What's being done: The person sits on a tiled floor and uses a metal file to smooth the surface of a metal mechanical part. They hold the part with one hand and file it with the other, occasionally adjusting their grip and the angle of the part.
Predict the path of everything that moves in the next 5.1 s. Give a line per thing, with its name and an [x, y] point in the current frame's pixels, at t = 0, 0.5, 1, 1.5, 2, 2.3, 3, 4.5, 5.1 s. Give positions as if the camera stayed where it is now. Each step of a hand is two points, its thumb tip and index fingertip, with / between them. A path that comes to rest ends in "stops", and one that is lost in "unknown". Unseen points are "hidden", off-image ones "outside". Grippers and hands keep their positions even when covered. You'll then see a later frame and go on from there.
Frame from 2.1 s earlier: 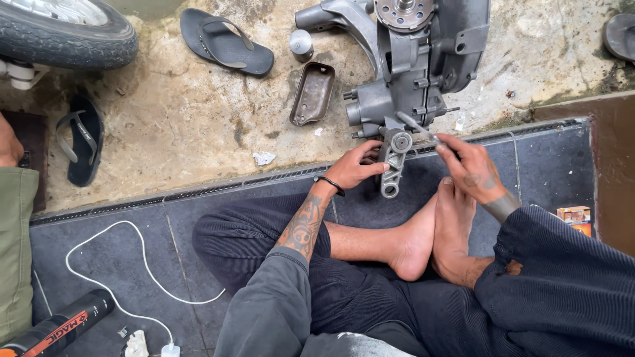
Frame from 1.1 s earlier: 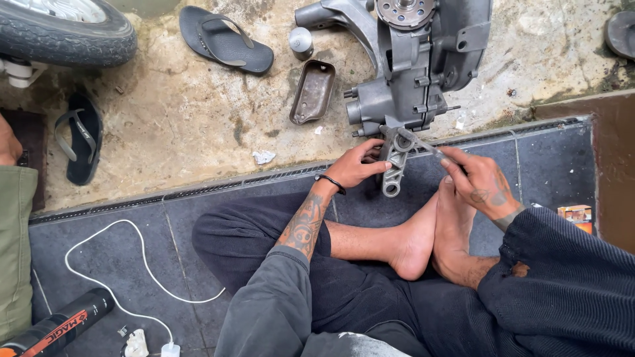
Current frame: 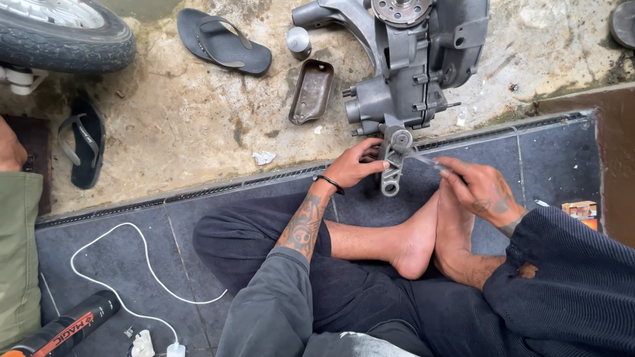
metal file: [423, 160] [424, 160] [426, 158] [442, 159] [389, 163] [387, 164] [434, 148] [427, 152] [436, 148]
right hand: [442, 173]/[435, 159] [442, 172]/[435, 158] [444, 171]/[435, 160] [460, 176]/[449, 163] [411, 178]/[393, 137] [410, 171]/[395, 134] [447, 153]/[444, 164] [446, 158]/[450, 169] [452, 152]/[455, 156]

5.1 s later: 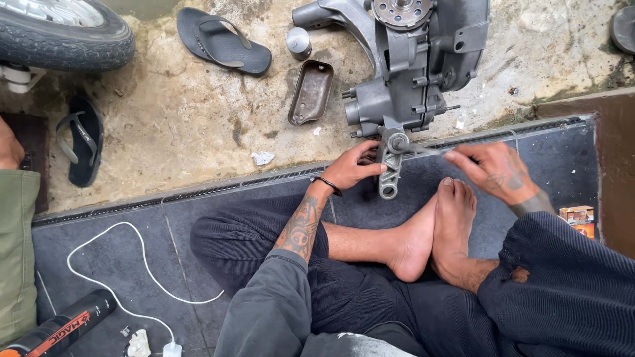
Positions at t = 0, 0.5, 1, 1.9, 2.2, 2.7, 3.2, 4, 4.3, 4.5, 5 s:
metal file: [433, 152] [425, 147] [425, 138] [417, 147] [420, 146] [431, 129] [421, 133] [417, 147] [422, 145] [434, 133] [427, 144]
right hand: [448, 156]/[451, 160] [439, 149]/[454, 158] [425, 143]/[460, 135] [419, 152]/[457, 138] [420, 152]/[458, 139] [430, 132]/[466, 120] [417, 139]/[448, 123] [420, 151]/[455, 137] [423, 150]/[462, 138] [433, 135]/[466, 129] [426, 149]/[459, 137]

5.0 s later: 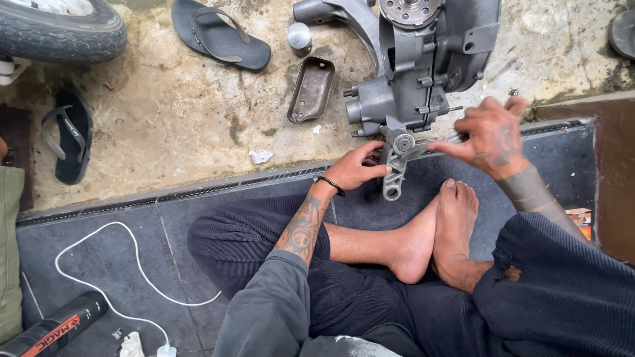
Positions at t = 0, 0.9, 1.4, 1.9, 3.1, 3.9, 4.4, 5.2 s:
metal file: [431, 145] [420, 149] [438, 134] [435, 131] [421, 141] [423, 147] [459, 121] [429, 140]
right hand: [430, 151]/[463, 138] [416, 151]/[454, 142] [441, 135]/[476, 126] [436, 134]/[470, 123] [416, 145]/[453, 132] [420, 150]/[455, 140] [459, 120]/[490, 127] [429, 143]/[452, 148]

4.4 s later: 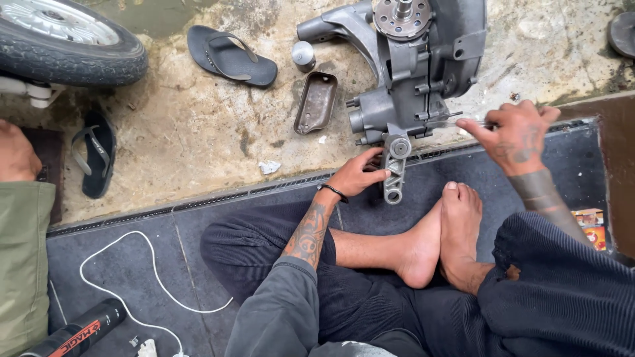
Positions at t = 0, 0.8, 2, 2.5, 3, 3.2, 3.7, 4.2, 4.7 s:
metal file: [458, 124] [429, 143] [432, 144] [459, 128] [420, 171] [422, 171] [421, 166] [420, 164] [453, 147]
right hand: [458, 123]/[490, 129] [429, 146]/[452, 150] [442, 142]/[457, 147] [473, 136]/[482, 137] [435, 175]/[436, 175] [436, 175]/[437, 173] [436, 170]/[439, 167] [436, 168]/[441, 167] [471, 155]/[475, 160]

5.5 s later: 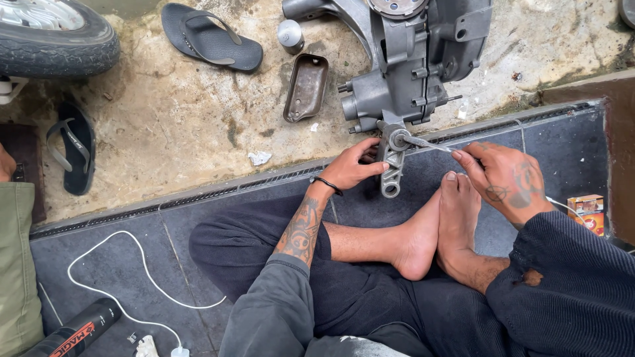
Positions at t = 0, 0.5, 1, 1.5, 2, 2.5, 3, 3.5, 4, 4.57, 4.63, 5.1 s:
metal file: [437, 147] [433, 150] [431, 152] [436, 149] [438, 149] [434, 149] [433, 149] [438, 148] [453, 142] [434, 156] [437, 145] [436, 146]
right hand: [458, 155]/[469, 166] [451, 155]/[466, 166] [448, 158]/[464, 165] [456, 155]/[468, 164] [455, 160]/[471, 174] [452, 159]/[471, 175] [453, 156]/[469, 167] [457, 154]/[470, 165] [472, 150]/[477, 147] [455, 157]/[460, 159] [455, 155]/[460, 157] [456, 154]/[462, 154]

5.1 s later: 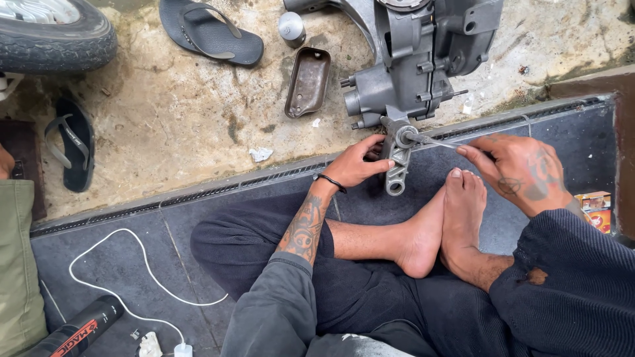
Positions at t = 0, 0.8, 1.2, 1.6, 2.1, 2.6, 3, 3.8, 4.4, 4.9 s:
metal file: [442, 143] [443, 142] [442, 146] [437, 148] [441, 143] [433, 151] [431, 153] [441, 135] [426, 151] [428, 157]
right hand: [463, 152]/[468, 151] [465, 149]/[478, 156] [464, 152]/[470, 156] [460, 155]/[469, 158] [462, 150]/[470, 152] [451, 159]/[455, 151] [448, 162]/[453, 156] [458, 148]/[465, 155] [446, 162]/[463, 168] [445, 164]/[452, 165]

